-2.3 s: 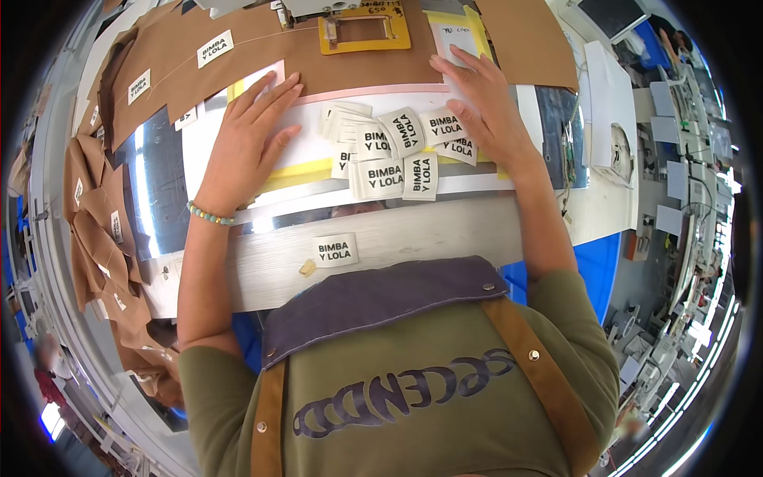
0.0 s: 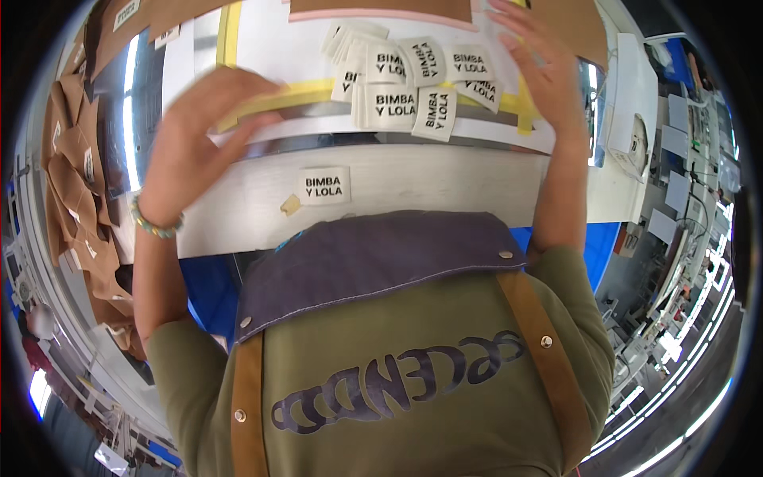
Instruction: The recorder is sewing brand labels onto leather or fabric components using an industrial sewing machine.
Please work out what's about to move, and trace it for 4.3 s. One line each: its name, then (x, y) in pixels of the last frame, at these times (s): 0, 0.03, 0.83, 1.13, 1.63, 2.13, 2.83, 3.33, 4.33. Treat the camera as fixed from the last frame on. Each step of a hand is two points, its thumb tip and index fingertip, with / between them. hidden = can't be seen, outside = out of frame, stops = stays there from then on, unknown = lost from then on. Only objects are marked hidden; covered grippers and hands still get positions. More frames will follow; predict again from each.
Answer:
white brand label: (323, 186) (323, 186) (370, 63) (351, 22) outside outside outside outside hidden
left hand: (247, 105)/(257, 67) (268, 140)/(280, 104) (372, 78)/(381, 32) (349, 9)/outside outside (355, 15)/outside (358, 3)/outside outside (663, 335)/(683, 336)
right hand: (498, 39)/(489, 16) (507, 40)/(497, 19) (400, 44)/(380, 19) (402, 33)/(376, 11) outside outside outside outside outside

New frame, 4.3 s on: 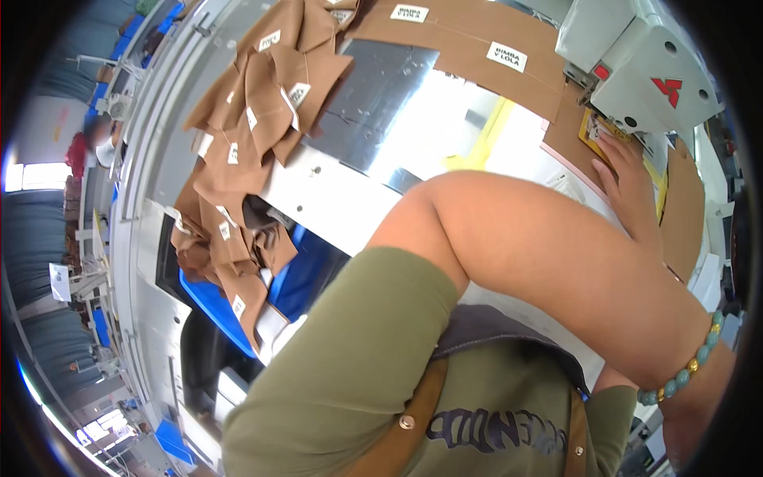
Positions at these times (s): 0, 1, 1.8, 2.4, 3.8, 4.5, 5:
white brand label: hidden (601, 128) (573, 121) (580, 120) (594, 139) (597, 140) (518, 113)
brown fabric panel: (575, 134) (575, 134) (575, 134) (575, 134) (587, 162) (587, 152) (537, 111)
left hand: (650, 445)/(659, 455) (539, 254)/(582, 247) (555, 145)/(574, 131) (558, 139)/(575, 128) (545, 127)/(551, 120) (545, 130)/(554, 124) (466, 105)/(466, 102)
right hand: (600, 161)/(601, 138) (640, 190)/(643, 171) (645, 199)/(645, 189) (644, 199)/(644, 190) (598, 208)/(610, 197) (595, 189)/(599, 179) (597, 219)/(599, 207)

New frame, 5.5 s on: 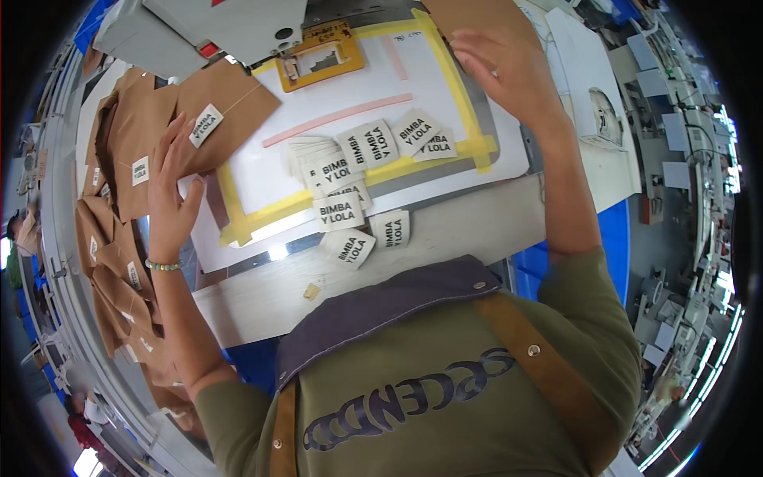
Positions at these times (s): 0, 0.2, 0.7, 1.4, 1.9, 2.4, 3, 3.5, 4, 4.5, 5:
brown fabric panel: (224, 110) (228, 102) (212, 99) (205, 112) stops
brown fabric panel: (477, 18) (477, 18) (471, 1) (385, 38) (328, 67) (315, 86) (322, 86) (322, 86) (326, 97) stops
left hand: (194, 176)/(195, 124) (225, 146)/(217, 106) (206, 138)/(188, 102) (342, 113)/(348, 99) (286, 132)/(293, 118) (278, 161)/(278, 122) (273, 163)/(271, 121) (273, 164)/(270, 128) (268, 161)/(270, 126) (343, 259)/(321, 233) (331, 249)/(328, 235)
right hand: (464, 61)/(458, 45) (494, 62)/(482, 43) (493, 37)/(488, 28) (390, 103)/(374, 97) (412, 71)/(394, 57) (402, 111)/(390, 73) (407, 117)/(389, 76) (411, 123)/(388, 89) (416, 119)/(398, 90) (402, 237)/(380, 229) (404, 227)/(406, 224)

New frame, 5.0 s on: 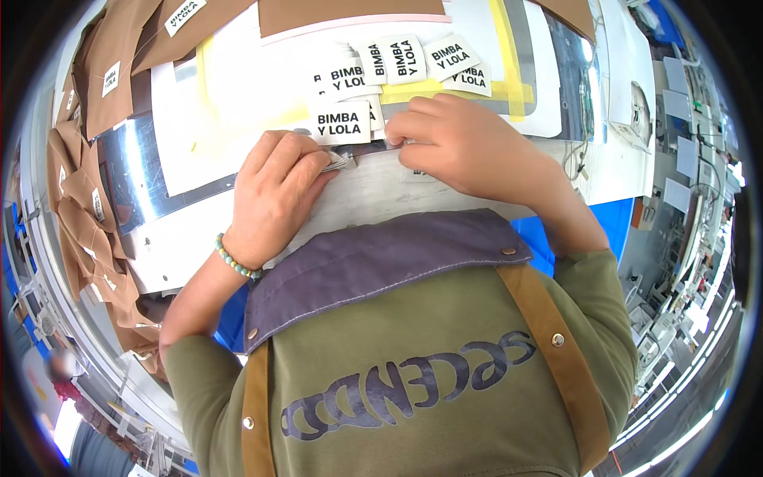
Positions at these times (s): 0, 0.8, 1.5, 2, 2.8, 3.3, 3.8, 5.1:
stack of white labels: (335, 161) (325, 78) (333, 77) (310, 59) (333, 57) (338, 63) (333, 54) hidden
small bunch of white labels: (411, 161) (411, 111) (411, 111) (411, 111) hidden hidden hidden hidden
white brand labels: (451, 56) (451, 56) hidden hidden (415, 53) (448, 54) (441, 66) (384, 101)
left hand: (324, 175)/(324, 157) (333, 94)/(326, 32) (353, 121)/(370, 79) (317, 93)/(294, 3) (344, 104)/(339, 31) (370, 138)/(373, 49) (366, 117)/(380, 57) (365, 122)/(356, 17)
right hand: (416, 161)/(419, 157) (430, 48)/(402, 36) (415, 49)/(384, 37) (383, 71)/(349, 45) (439, 79)/(421, 51) (468, 54)/(462, 22) (484, 90)/(452, 59) (387, 97)/(374, 76)

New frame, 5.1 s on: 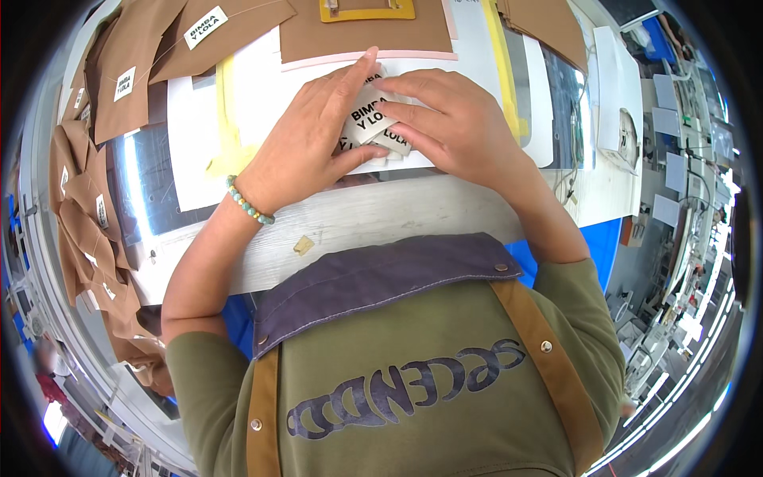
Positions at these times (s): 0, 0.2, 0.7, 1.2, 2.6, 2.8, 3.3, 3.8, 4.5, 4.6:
white brand label: (370, 113) (372, 108) (384, 56) (358, 2) (364, 3) (365, 3) (356, 5) (354, 5) outside outside
white brand labels: (393, 134) (406, 115) stops
left hand: (374, 152)/(375, 53) (381, 157)/(378, 51) (339, 88)/(338, 33) (328, 71)/(337, 29) (347, 55)/(343, 10) (349, 47)/(344, 9) (323, 40)/(323, 4) (307, 43)/(304, 6) (272, 68)/(275, 32) (272, 67)/(275, 29)
right hand: (397, 130)/(387, 110) (403, 119)/(387, 105) (415, 60)/(404, 53) (382, 5)/outside (401, 29)/(385, 13) (408, 29)/(391, 10) (393, 21)/(364, 9) (390, 19)/(351, 12) (381, 5)/(349, 2) (380, 4)/outside

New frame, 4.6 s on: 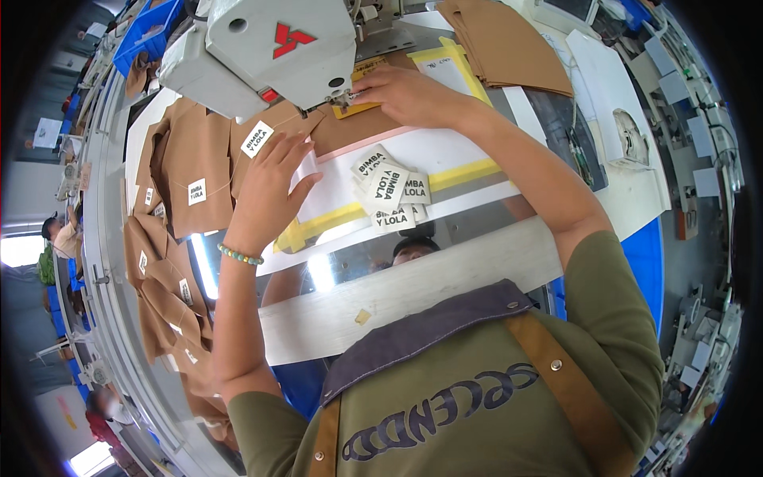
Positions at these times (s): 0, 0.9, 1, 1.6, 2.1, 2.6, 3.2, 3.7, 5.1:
brown fabric panel: (354, 124) (354, 124) (354, 124) (354, 124) (354, 124) (354, 124) (348, 125) (371, 132) (257, 150)
white brand label: (353, 97) (350, 102) (346, 108) (343, 114) (342, 110) (330, 108) (333, 106) (364, 111) (244, 150)
left hand: (314, 175)/(308, 144) (339, 144)/(336, 111) (340, 145)/(339, 115) (342, 148)/(344, 120) (342, 143)/(344, 117) (313, 138)/(304, 110) (302, 147)/(303, 126) (338, 152)/(337, 146) (316, 186)/(316, 159)
right hand: (383, 101)/(358, 102) (453, 42)/(443, 36) (451, 44)/(441, 38) (449, 51)/(436, 45) (448, 53)/(435, 46) (427, 73)/(414, 65) (401, 133)/(392, 110) (424, 141)/(420, 138) (510, 51)/(509, 47)

